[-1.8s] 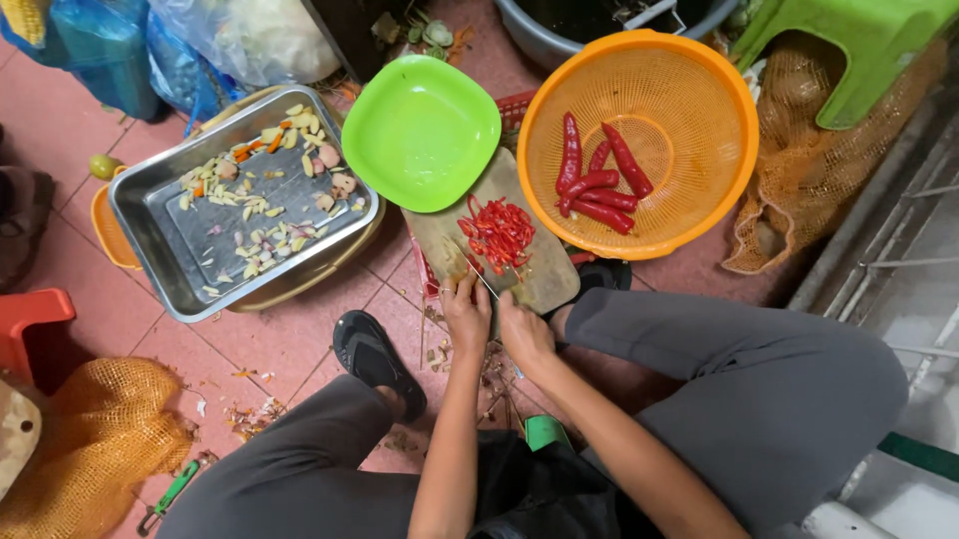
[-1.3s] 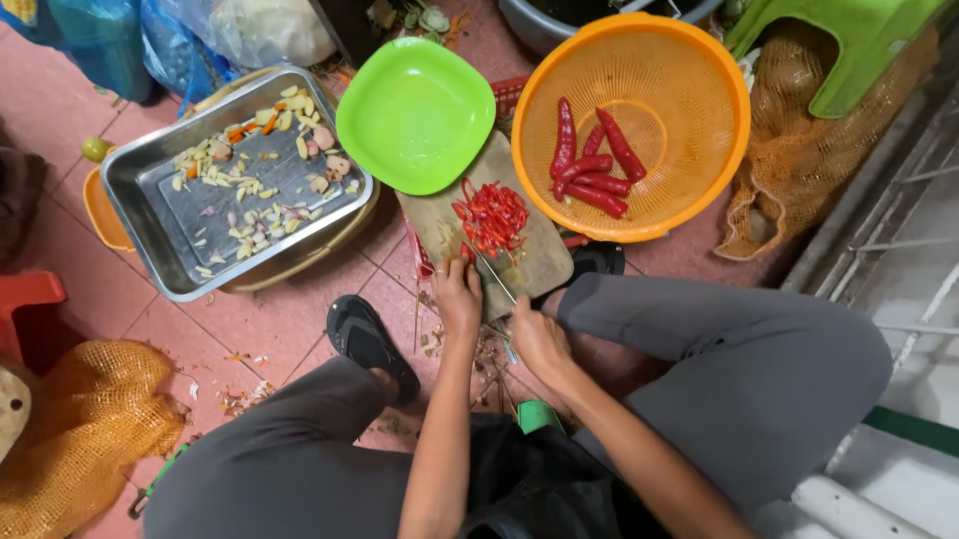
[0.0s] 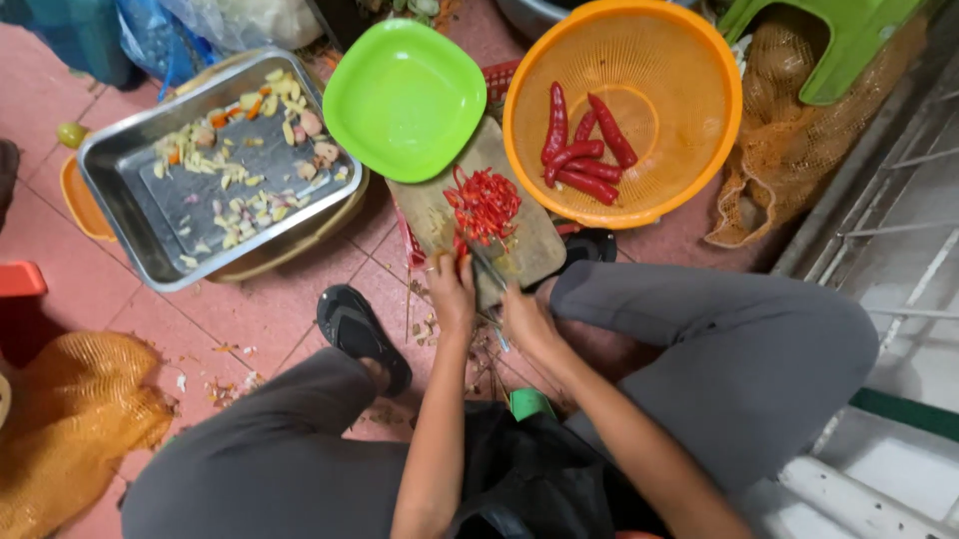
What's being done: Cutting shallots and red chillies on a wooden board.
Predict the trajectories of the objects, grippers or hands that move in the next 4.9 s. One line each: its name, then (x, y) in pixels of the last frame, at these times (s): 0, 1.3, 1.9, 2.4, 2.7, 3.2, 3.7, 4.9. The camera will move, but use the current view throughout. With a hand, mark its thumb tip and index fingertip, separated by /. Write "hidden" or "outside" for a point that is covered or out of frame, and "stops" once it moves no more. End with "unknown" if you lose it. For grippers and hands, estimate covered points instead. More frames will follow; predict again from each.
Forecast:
kitchen knife: (493, 274) (490, 281) (476, 266) (490, 279) (478, 270) (481, 265) (481, 266) (481, 257)
right hand: (506, 298)/(512, 296) (511, 308)/(515, 299) (497, 287)/(498, 283) (513, 307)/(516, 301) (502, 294)/(504, 286) (517, 312)/(490, 263) (523, 314)/(494, 269) (508, 297)/(495, 259)

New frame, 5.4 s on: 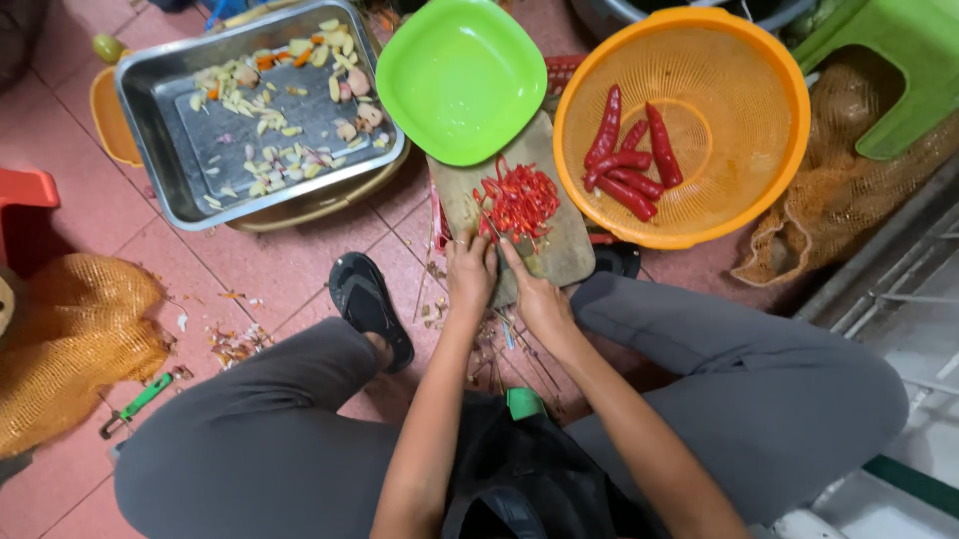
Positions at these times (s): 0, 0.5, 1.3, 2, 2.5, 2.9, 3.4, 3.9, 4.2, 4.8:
kitchen knife: (502, 241) (510, 256) (502, 248) (505, 254) (513, 269) (494, 243) (493, 248) (491, 236) (506, 257) (524, 268)
red chilli piece: (485, 228) (482, 225) (491, 244) (489, 235) (488, 243) (485, 244) (482, 250) (482, 238) stops
right hand: (528, 287)/(509, 238) (541, 315)/(522, 262) (529, 301)/(512, 250) (529, 311)/(516, 258) (543, 324)/(529, 277) (519, 291)/(501, 245) (516, 290)/(497, 245) (516, 281)/(500, 238) (530, 297)/(519, 257) (535, 304)/(543, 288)

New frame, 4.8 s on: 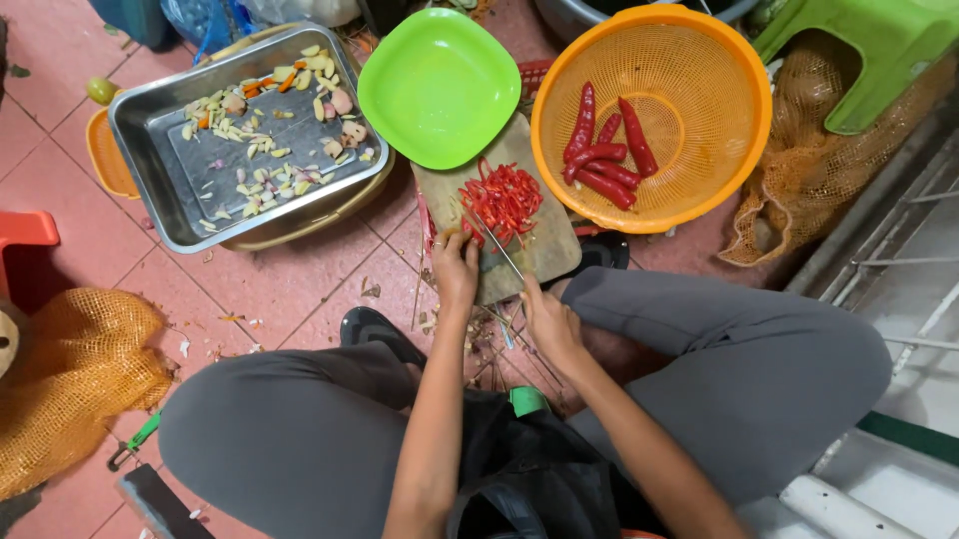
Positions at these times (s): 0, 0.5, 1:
right hand: (523, 297)/(529, 281) (506, 286)/(524, 287) (526, 309)/(543, 311)

